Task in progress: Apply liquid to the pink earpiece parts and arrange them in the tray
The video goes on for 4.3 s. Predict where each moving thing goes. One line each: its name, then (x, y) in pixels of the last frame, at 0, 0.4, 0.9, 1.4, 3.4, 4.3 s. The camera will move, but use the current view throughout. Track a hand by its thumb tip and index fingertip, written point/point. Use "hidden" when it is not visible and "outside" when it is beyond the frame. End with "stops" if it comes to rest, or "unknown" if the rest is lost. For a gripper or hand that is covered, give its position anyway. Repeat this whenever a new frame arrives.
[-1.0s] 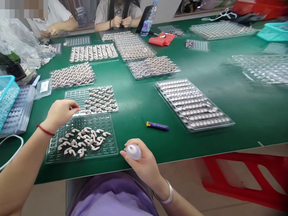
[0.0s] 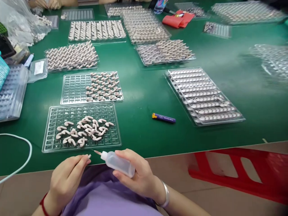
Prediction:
translucent squeeze bottle with needle tip: (119, 163) (116, 167) (116, 167) (122, 166) (105, 180) (136, 100)
pink earpiece part: (89, 157) (89, 155) (90, 155) (89, 155) (99, 168) (84, 88)
left hand: (84, 163)/(90, 158) (85, 161)/(89, 156) (85, 162)/(91, 157) (84, 162)/(90, 157) (102, 168)/(103, 172) (81, 91)/(83, 92)
right hand: (117, 172)/(117, 155) (114, 174)/(111, 157) (114, 174)/(111, 156) (119, 175)/(117, 156) (108, 170)/(103, 170) (125, 105)/(128, 102)

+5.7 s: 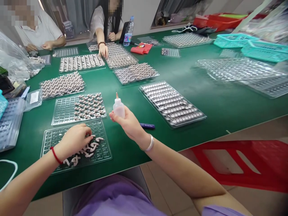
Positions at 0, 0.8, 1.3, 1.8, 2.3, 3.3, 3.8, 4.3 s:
translucent squeeze bottle with needle tip: (119, 109) (114, 179) (114, 179) (117, 184) (114, 191) (115, 189) stops
pink earpiece part: (92, 136) (90, 172) (91, 172) (90, 186) (97, 195) (99, 197) stops
left hand: (92, 135)/(90, 138) (85, 182)/(89, 174) (85, 181)/(89, 174) (88, 191)/(90, 183) (90, 201)/(95, 194) (91, 206)/(96, 199) stops
right hand: (109, 114)/(114, 113) (114, 187)/(110, 170) (113, 187)/(108, 170) (110, 191)/(109, 171) (102, 200)/(105, 184) (101, 202)/(108, 184) stops

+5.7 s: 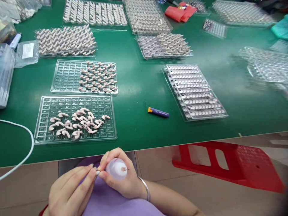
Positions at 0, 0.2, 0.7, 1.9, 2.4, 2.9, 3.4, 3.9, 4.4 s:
translucent squeeze bottle with needle tip: (117, 169) (118, 169) (115, 158) (114, 158) (106, 176) (103, 174) (103, 174) (122, 164) (129, 174)
pink earpiece part: (98, 172) (98, 172) (98, 172) (98, 169) (95, 162) (95, 160) (95, 159) (95, 164) (95, 167)
left hand: (87, 180)/(95, 174) (87, 179)/(94, 174) (89, 178)/(95, 174) (91, 175)/(97, 172) (96, 163)/(99, 164) (97, 161)/(99, 163) (98, 162)/(99, 162) (92, 168)/(96, 165) (92, 170)/(94, 167)
right hand: (100, 178)/(108, 164) (100, 178)/(108, 163) (101, 172)/(106, 159) (102, 169)/(106, 158) (101, 169)/(100, 166) (99, 168)/(97, 164) (100, 167)/(98, 164) (105, 170)/(111, 160) (109, 176)/(116, 166)

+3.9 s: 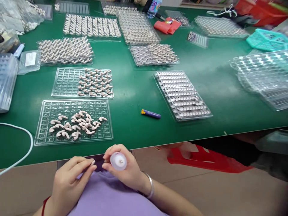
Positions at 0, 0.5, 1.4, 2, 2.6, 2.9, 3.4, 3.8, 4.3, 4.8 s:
translucent squeeze bottle with needle tip: (118, 161) (124, 170) (136, 127) (137, 126) (118, 136) (122, 136) (111, 139) (114, 146) (109, 159) (109, 159)
pink earpiece part: (93, 163) (94, 165) (80, 68) (82, 72) stops
pink earpiece part: hidden hidden hidden hidden (79, 113) (75, 112) (76, 111) (85, 145) (84, 148) (84, 149)
left hand: (91, 167)/(95, 163) (90, 168)/(93, 165) (76, 68)/(79, 70) (76, 69)/(77, 70) (79, 113)/(75, 115) (76, 111)/(74, 110) (77, 111)/(74, 113) (77, 150)/(84, 143) (77, 156)/(83, 149) (77, 156)/(83, 149)
right hand: (103, 168)/(108, 158) (106, 173)/(112, 162) (122, 127)/(127, 126) (123, 126)/(128, 126) (110, 138)/(112, 132) (112, 142)/(115, 132) (106, 145)/(106, 136) (110, 154)/(112, 137) (107, 165)/(105, 150) (106, 165)/(103, 149)

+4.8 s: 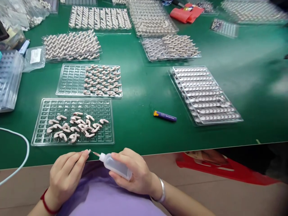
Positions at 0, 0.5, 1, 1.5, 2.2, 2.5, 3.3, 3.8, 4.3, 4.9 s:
translucent squeeze bottle with needle tip: (117, 166) (122, 161) (108, 181) (107, 178) (106, 177) (122, 168) (133, 143) (135, 144) (136, 143) (127, 148)
pink earpiece part: (89, 151) (88, 156) (95, 169) (96, 165) (97, 164) (95, 168) (73, 56) (77, 64) (83, 66) (83, 66)
pink earpiece part: (104, 121) (104, 121) (104, 121) (104, 121) (104, 121) (104, 121) (104, 121) (104, 121) (105, 118) (97, 142)
left hand: (82, 159)/(88, 152) (81, 162)/(87, 156) (99, 171)/(96, 176) (102, 165)/(98, 171) (100, 163)/(100, 167) (97, 171)/(96, 171) (74, 59)/(76, 60) (77, 63)/(78, 65) (104, 112)/(100, 112) (90, 145)/(95, 142)
right hand: (114, 171)/(111, 155) (117, 169)/(120, 150) (107, 168)/(106, 169) (108, 165)/(106, 167) (108, 164)/(106, 167) (110, 169)/(115, 162) (120, 147)/(127, 141) (121, 145)/(128, 141) (122, 145)/(128, 140) (122, 158)/(127, 140)

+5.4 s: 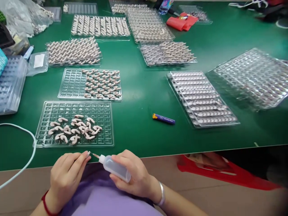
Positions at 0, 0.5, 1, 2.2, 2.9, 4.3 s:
translucent squeeze bottle with needle tip: (116, 168) (115, 168) (115, 168) (107, 180) (106, 178) (134, 153)
pink earpiece part: (89, 153) (88, 153) (89, 153) (96, 168) (98, 165) (78, 86)
left hand: (85, 159)/(89, 153) (85, 158)/(88, 153) (84, 159)/(87, 154) (98, 170)/(99, 175) (100, 167)/(102, 172) (76, 86)/(76, 86)
right hand: (114, 174)/(111, 158) (113, 174)/(111, 158) (114, 173)/(111, 159) (109, 170)/(104, 166) (107, 169)/(104, 166) (121, 154)/(126, 149)

